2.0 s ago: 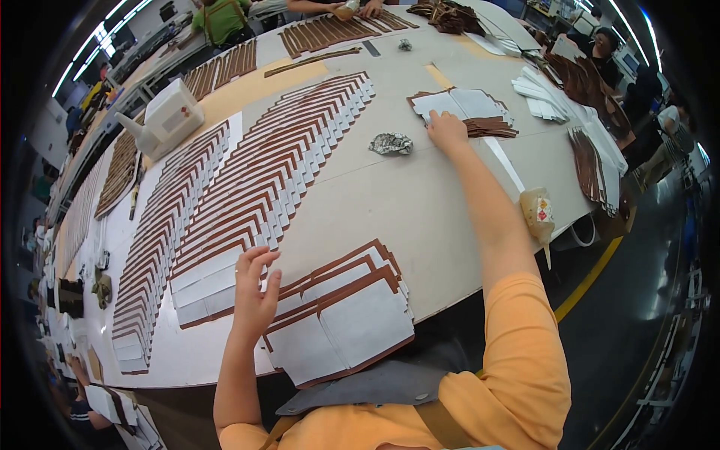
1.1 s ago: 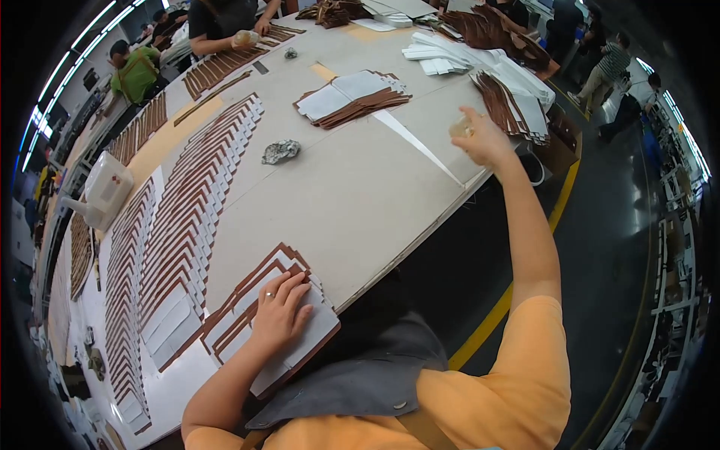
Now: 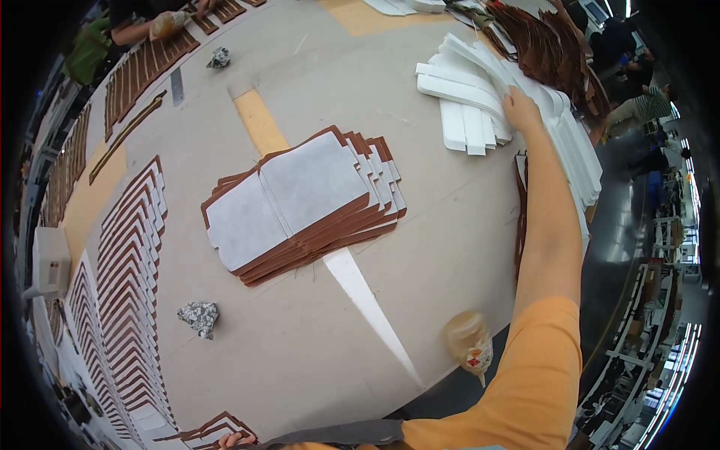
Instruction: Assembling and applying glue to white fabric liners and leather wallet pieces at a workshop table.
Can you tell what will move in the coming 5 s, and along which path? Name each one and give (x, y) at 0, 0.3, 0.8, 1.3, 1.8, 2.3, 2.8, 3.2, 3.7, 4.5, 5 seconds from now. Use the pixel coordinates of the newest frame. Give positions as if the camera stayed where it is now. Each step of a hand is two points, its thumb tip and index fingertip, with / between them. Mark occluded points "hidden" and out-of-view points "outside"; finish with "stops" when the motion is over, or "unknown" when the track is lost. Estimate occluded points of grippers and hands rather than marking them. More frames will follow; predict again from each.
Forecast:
stack of white fabric liners: (506, 81) (538, 103) outside outside (177, 424) (222, 438) outside (252, 447) outside (227, 422) (203, 406)
white slotted fabric liner: hidden hidden hidden hidden (268, 445) outside outside outside outside outside (255, 449)
white slotted fabric liner: hidden hidden hidden hidden hidden hidden (311, 398) (277, 449) stops
white slotted fabric liner: hidden hidden hidden hidden hidden hidden hidden hidden (352, 362) (331, 363) (343, 400)
left hand: outside/(260, 443) (248, 441)/(249, 435) outside/(249, 432) outside/(260, 428) (189, 415)/(178, 394) (235, 422)/(225, 400) outside (255, 435)/(251, 408) outside/(155, 427) (214, 414)/(209, 385) (195, 403)/(187, 377)
right hand: (499, 96)/(501, 87) (555, 84)/(556, 81) outside outside/(283, 436) (280, 364)/(277, 350) (252, 422)/(252, 407) (308, 374)/(307, 356) (281, 430)/(278, 412) (344, 341)/(358, 321) (335, 358)/(326, 334) (263, 395)/(251, 371)

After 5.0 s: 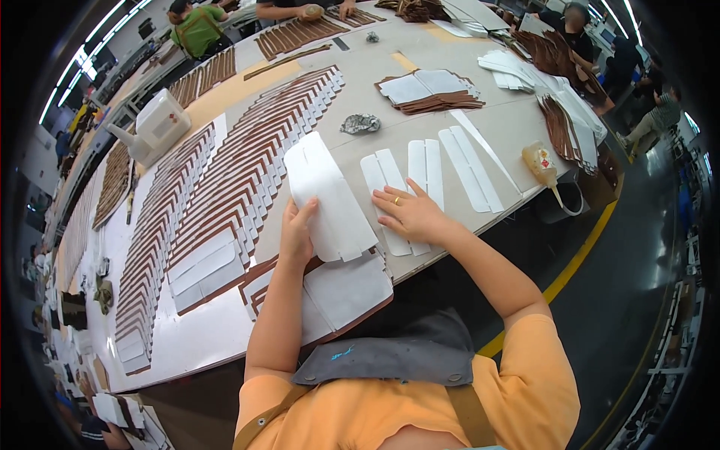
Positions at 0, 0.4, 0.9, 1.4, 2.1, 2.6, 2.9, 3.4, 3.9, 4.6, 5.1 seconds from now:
stack of white fabric liners: (327, 197) (332, 197) (341, 199) (381, 189) (405, 152) (387, 106) (393, 111) (406, 96) (398, 98) stops
white slotted fabric liner: (425, 174) (425, 188) (429, 182) (436, 188) (435, 194) stops
white slotted fabric liner: hidden hidden hidden hidden (469, 148) (499, 162) (482, 148) stops
glue squeeze bottle: (540, 164) (540, 164) (540, 164) (540, 164) (540, 164) (540, 164) (535, 157) (539, 169) (553, 154) (480, 164) (498, 186)
crumpled gray patterned rag: (360, 124) (360, 124) (360, 124) (360, 124) (360, 124) (360, 124) (360, 124) (360, 124) (360, 124) (391, 172) (408, 184)
left hand: (315, 198)/(313, 183) (319, 198)/(320, 185) (329, 195)/(330, 184) (370, 186)/(366, 174) (390, 147)/(382, 135) (387, 93)/(376, 80) (383, 96)/(378, 80) (403, 86)/(392, 68) (370, 102)/(360, 87) (380, 168)/(386, 150) (392, 170)/(401, 161)
right hand: (382, 219)/(376, 197) (427, 197)/(418, 177) (443, 185)/(422, 176) (440, 183)/(432, 171) (468, 158)/(465, 163) (504, 176)/(506, 167) (531, 154)/(546, 150) (531, 164)/(542, 168) (570, 150)/(548, 147) (484, 166)/(470, 149) (492, 194)/(489, 163)

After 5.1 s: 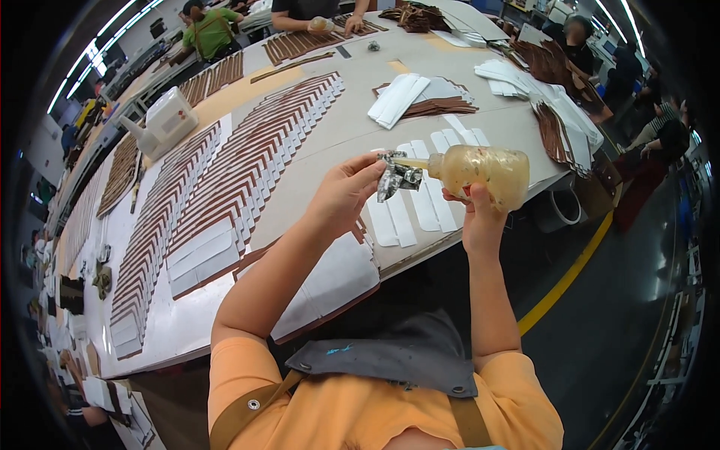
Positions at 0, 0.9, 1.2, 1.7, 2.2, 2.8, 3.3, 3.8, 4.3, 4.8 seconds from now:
glue squeeze bottle: (481, 175) (522, 177) (534, 172) (470, 142) (406, 113) (405, 124) (421, 162) (439, 151) (407, 113) (421, 148)
crumpled gray patterned rag: (397, 175) (362, 163) (364, 130) (350, 127) stops
left hand: (383, 162)/(392, 155) (352, 147)/(353, 144) (357, 116)/(356, 116) (371, 191)/(367, 177) (370, 203)/(368, 189) stops
right hand: (476, 183)/(475, 158) (517, 195)/(521, 176) (545, 184)/(532, 173) (489, 144)/(476, 135) (407, 107)/(416, 108) (407, 117)/(413, 120) (425, 158)/(429, 158) (452, 143)/(442, 147) (408, 107)/(411, 110) (424, 144)/(430, 144)

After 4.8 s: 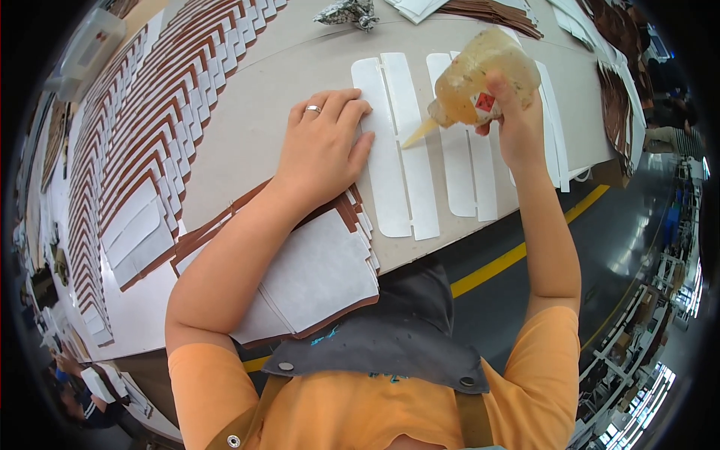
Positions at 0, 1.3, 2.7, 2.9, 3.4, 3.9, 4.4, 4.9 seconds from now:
glue squeeze bottle: (484, 81) (468, 20) (555, 101) (538, 48) (522, 46) (536, 123) (549, 64) (524, 46)
right hand: (490, 76)/(487, 70) (482, 13)/(488, 6) (586, 107)/(554, 87) (553, 44)/(537, 41) (536, 36)/(526, 39) (547, 125)/(537, 108) (563, 66)/(550, 52) (533, 38)/(529, 36)

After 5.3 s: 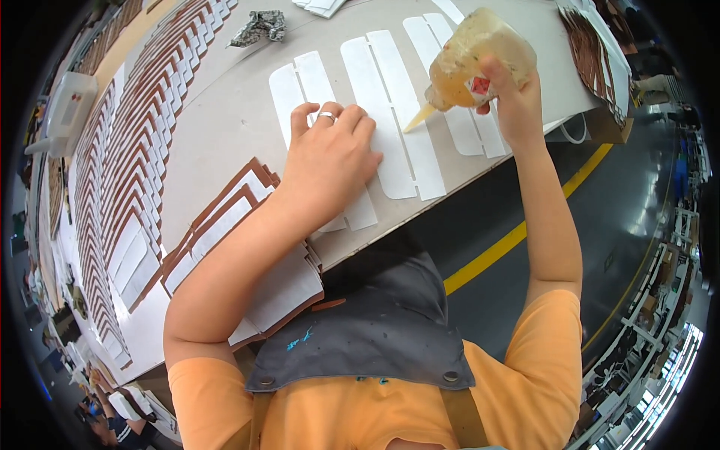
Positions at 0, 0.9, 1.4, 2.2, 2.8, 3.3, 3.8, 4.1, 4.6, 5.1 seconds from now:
glue squeeze bottle: (480, 63) (505, 30) (463, 0) (505, 80) (539, 24) outside (505, 22) (525, 59) (544, 34) outside
left hand: (367, 153)/(364, 130) (364, 154)/(361, 131) (370, 158)/(367, 136) (366, 153)/(361, 128) (403, 132)/(391, 113) (440, 137)/(433, 112) (438, 132)/(431, 114) (432, 134)/(429, 108) (432, 133)/(428, 107) (435, 138)/(435, 110)
right hand: (486, 56)/(480, 49) (508, 39)/(512, 19) outside (505, 78)/(509, 64) (555, 25)/(532, 16) outside (511, 14)/(503, 13) (536, 52)/(524, 48) (567, 38)/(541, 25) outside

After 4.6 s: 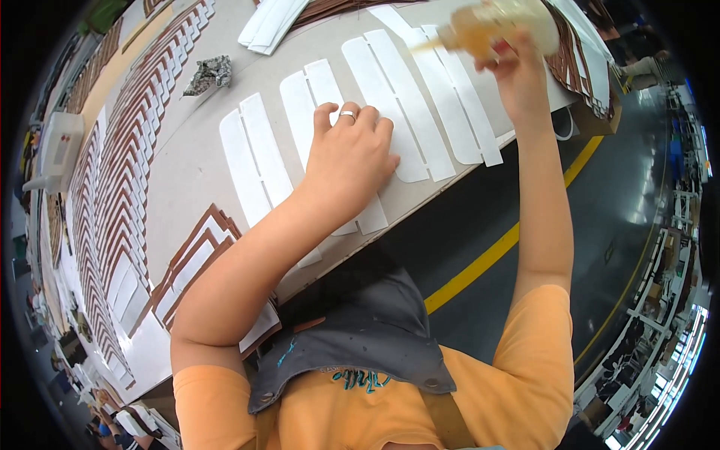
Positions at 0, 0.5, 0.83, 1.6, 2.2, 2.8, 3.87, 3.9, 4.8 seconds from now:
glue squeeze bottle: (498, 30) outside (457, 20) (528, 167) (457, 8) (450, 3) (548, 106) (553, 99) (489, 14)
right hand: (522, 30)/(496, 21) outside (459, 11)/(457, 10) (486, 210)/(553, 126) outside outside (564, 107)/(542, 89) (575, 102)/(545, 84) (494, 0)/(494, 12)

